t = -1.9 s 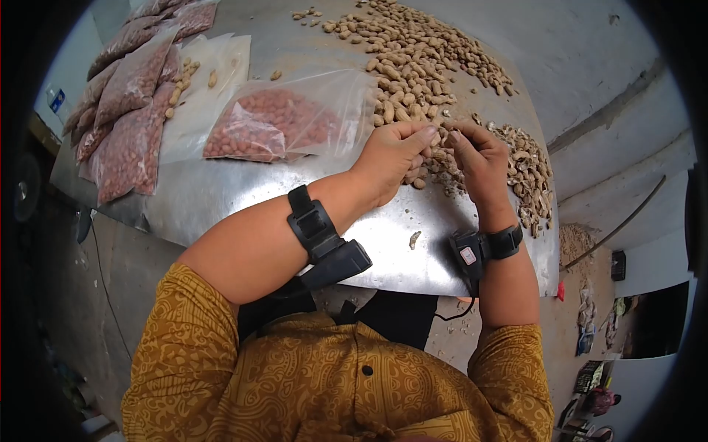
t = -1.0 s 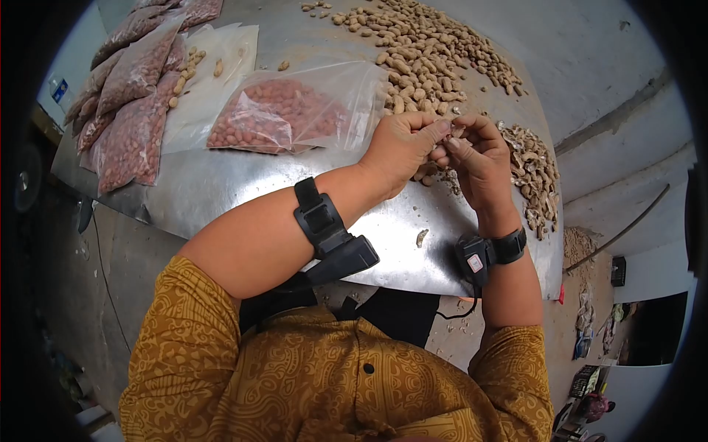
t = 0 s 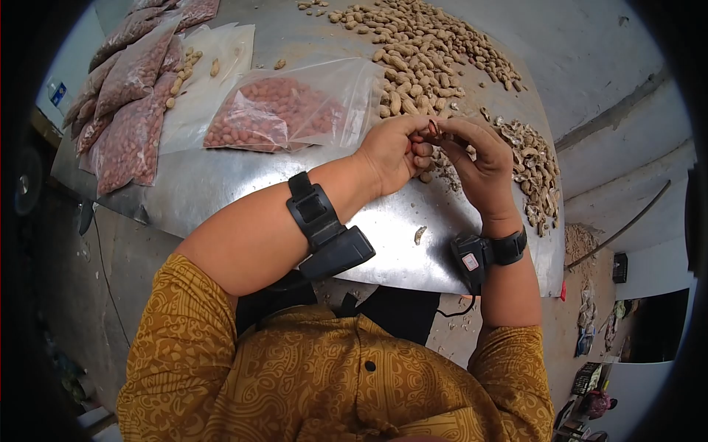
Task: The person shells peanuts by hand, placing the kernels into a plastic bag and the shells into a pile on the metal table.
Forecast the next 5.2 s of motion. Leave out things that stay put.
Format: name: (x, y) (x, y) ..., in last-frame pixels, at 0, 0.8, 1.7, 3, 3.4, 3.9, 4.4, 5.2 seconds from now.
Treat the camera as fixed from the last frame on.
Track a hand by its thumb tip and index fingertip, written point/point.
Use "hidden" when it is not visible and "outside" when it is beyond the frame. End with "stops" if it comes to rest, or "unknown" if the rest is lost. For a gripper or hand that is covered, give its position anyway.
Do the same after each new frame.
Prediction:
tan peanut pod: (436, 128) (457, 124) (444, 137) (440, 134) (497, 112) hidden hidden hidden
left hand: (428, 118)/(430, 132) (436, 123)/(437, 130) (438, 139)/(432, 140) (430, 125)/(437, 134) (418, 111)/(443, 123) (404, 97)/(453, 116) (407, 100)/(448, 115) (411, 102)/(447, 118)
right hand: (448, 142)/(443, 123) (455, 138)/(459, 112) (447, 144)/(451, 121) (456, 139)/(451, 125) (505, 126)/(506, 108) (443, 148)/(438, 129) (462, 137)/(458, 120) (461, 134)/(461, 124)

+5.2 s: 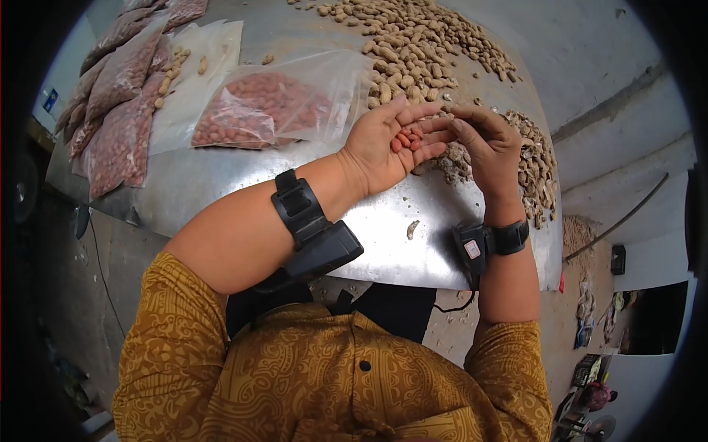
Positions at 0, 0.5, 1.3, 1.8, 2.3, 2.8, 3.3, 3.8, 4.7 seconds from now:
handful of red peanut kernels: (406, 139) (388, 116) hidden hidden hidden hidden hidden (410, 147) (407, 144)
tan peanut pod: hidden hidden (450, 121) (443, 114) (441, 117) (436, 122) (446, 114) (432, 120) (530, 121)
left hand: (400, 93)/(438, 109) (387, 73)/(408, 88) (439, 124)/(442, 118) (439, 118)/(434, 104) (448, 124)/(446, 109) (444, 122)/(443, 133) (430, 103)/(441, 117) (411, 109)/(422, 122) (425, 110)/(438, 121)
right hand: (453, 125)/(453, 114) (421, 172)/(413, 153) (463, 119)/(448, 109) (449, 119)/(438, 110) (440, 123)/(431, 109) (434, 137)/(429, 110) (447, 121)/(445, 96) (433, 132)/(434, 111) (527, 122)/(527, 106)

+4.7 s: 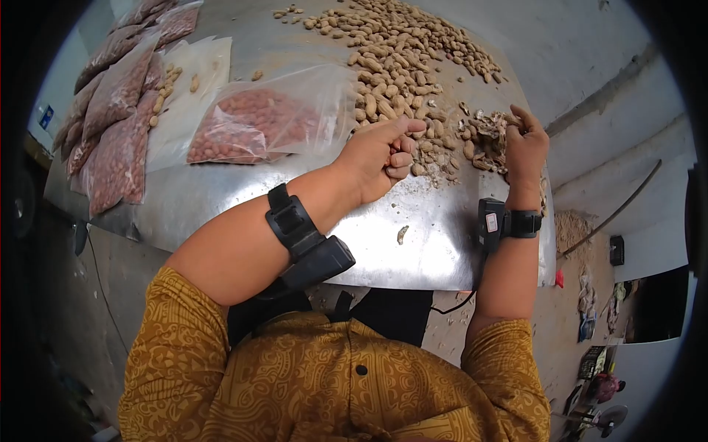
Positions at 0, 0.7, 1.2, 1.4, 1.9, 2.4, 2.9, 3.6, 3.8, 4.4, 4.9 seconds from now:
tan peanut pod: hidden (450, 138) (434, 132) (432, 131) (429, 130) (425, 132) (424, 129) (405, 129) (409, 134) (413, 136) (417, 130)
left hand: (408, 119)/(422, 128) (409, 121)/(418, 124) (423, 131)/(430, 131) (421, 131)/(429, 127) (429, 137)/(427, 122) (422, 131)/(423, 133) (415, 121)/(417, 129) (402, 128)/(404, 132) (403, 130)/(406, 134) (412, 128)/(414, 136) (402, 118)/(410, 128)
right hand: (511, 122)/(510, 106) (454, 142)/(453, 135) (436, 140)/(433, 122) (435, 131)/(435, 120) (428, 133)/(428, 129) (421, 140)/(421, 128) (421, 137)/(423, 118) (417, 145)/(413, 124) (418, 145)/(415, 125) (421, 145)/(418, 125) (423, 140)/(425, 116)

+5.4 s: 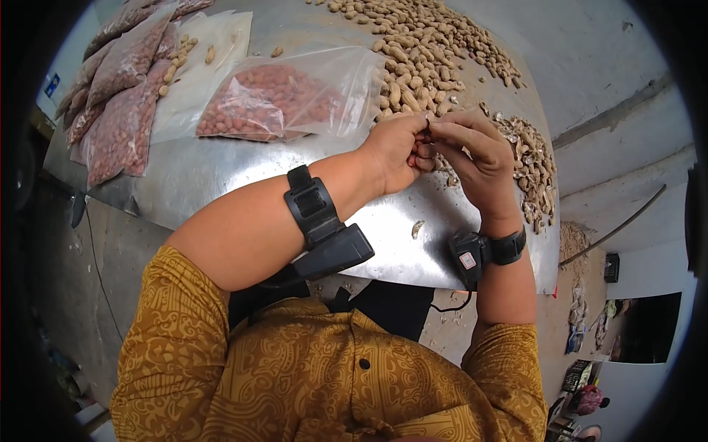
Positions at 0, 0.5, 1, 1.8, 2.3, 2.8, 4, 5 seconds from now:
tan peanut pod: (429, 124) (436, 132) (520, 122) hidden hidden hidden hidden hidden
left hand: (429, 120)/(427, 127) (437, 118)/(442, 128) (431, 96)/(437, 113) (454, 127)/(453, 116) (457, 141)/(459, 137) (457, 138)/(455, 136) (443, 117)/(450, 128) (443, 115)/(443, 136)
right hand: (440, 143)/(438, 124) (441, 141)/(441, 117) (518, 122)/(522, 114) (476, 128)/(470, 115) (463, 143)/(451, 112) (454, 146)/(446, 121) (451, 138)/(453, 119) (493, 139)/(486, 125)

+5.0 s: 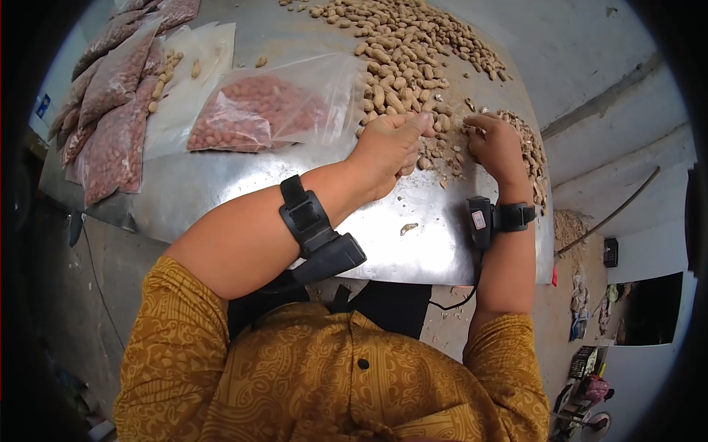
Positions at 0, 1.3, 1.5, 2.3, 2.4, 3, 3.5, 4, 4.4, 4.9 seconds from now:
tan peanut pod: hidden (444, 128) (440, 130) (442, 138) (441, 137) (439, 130) (444, 124) (441, 118) (444, 115) (435, 117)
left hand: (425, 115)/(427, 135) (428, 119)/(432, 130) (430, 120)/(434, 130) (442, 139)/(438, 142) (441, 140)/(439, 144) (442, 136)/(444, 142) (441, 129)/(436, 136) (432, 106)/(435, 116) (427, 106)/(438, 111) (415, 112)/(424, 118)
right hand: (479, 134)/(471, 121) (451, 130)/(451, 124) (449, 129)/(449, 123) (441, 147)/(428, 121) (438, 146)/(426, 123) (436, 143)/(426, 122) (437, 141)/(433, 114) (432, 128)/(436, 104) (439, 125)/(446, 100) (436, 128)/(440, 106)

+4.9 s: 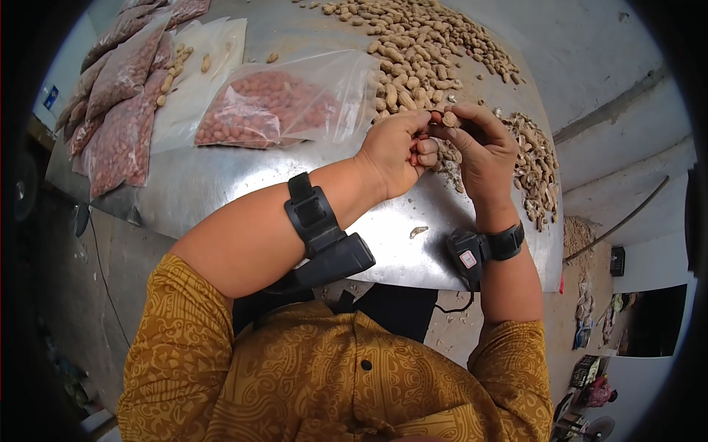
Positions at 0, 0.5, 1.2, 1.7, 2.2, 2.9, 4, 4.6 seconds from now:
handful of red peanut kernels: (416, 154) (416, 146) (422, 141) (419, 127) (418, 120) (415, 115) (408, 137) hidden
left hand: (428, 112)/(438, 119) (424, 116)/(436, 125) (435, 114)/(442, 124) (453, 127)/(454, 114) (444, 123)/(445, 116) (441, 114)/(443, 108) (411, 91)/(426, 114) (433, 111)/(438, 109)
right hand: (450, 129)/(454, 107) (452, 127)/(454, 110) (464, 126)/(458, 113) (462, 127)/(458, 112) (449, 127)/(445, 118) (465, 118)/(459, 111) (462, 129)/(461, 114) (457, 125)/(460, 118)

